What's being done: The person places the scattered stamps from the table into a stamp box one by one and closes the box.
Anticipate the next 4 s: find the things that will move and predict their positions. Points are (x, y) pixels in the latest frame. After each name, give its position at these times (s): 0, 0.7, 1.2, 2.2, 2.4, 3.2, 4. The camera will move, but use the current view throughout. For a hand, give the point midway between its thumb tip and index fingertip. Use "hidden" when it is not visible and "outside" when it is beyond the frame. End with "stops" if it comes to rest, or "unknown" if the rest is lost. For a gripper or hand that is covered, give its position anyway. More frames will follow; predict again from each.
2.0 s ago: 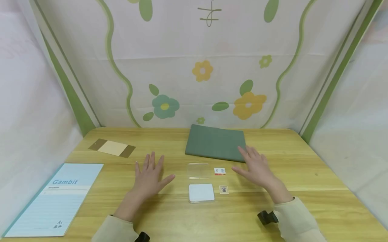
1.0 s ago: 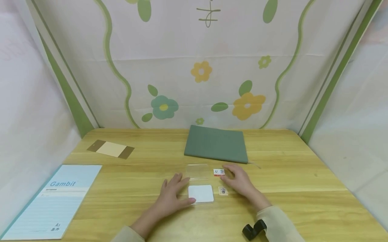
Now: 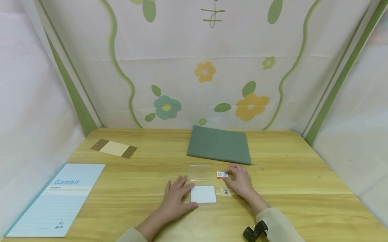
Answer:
white stamp with red stripe: (222, 175) (222, 176) (223, 177) (223, 175) (222, 175) (199, 192) (199, 195)
right hand: (225, 177) (225, 177) (225, 179) (225, 176) (223, 174) (200, 192) (201, 189)

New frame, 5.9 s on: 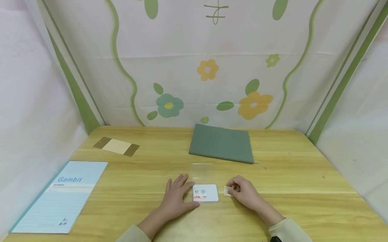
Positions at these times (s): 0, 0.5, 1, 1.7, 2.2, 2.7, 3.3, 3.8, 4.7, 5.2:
small tan square stamp: (229, 191) (223, 187) (214, 191) (212, 193) stops
clear plastic box lid: (202, 171) (202, 171) (202, 171) (202, 171) (202, 171) (202, 171) (202, 172) (203, 171) (204, 189) (205, 192)
right hand: (228, 191) (223, 186) (213, 189) (211, 192) (213, 189) (217, 175) (212, 172) (212, 172) (214, 190) (215, 195)

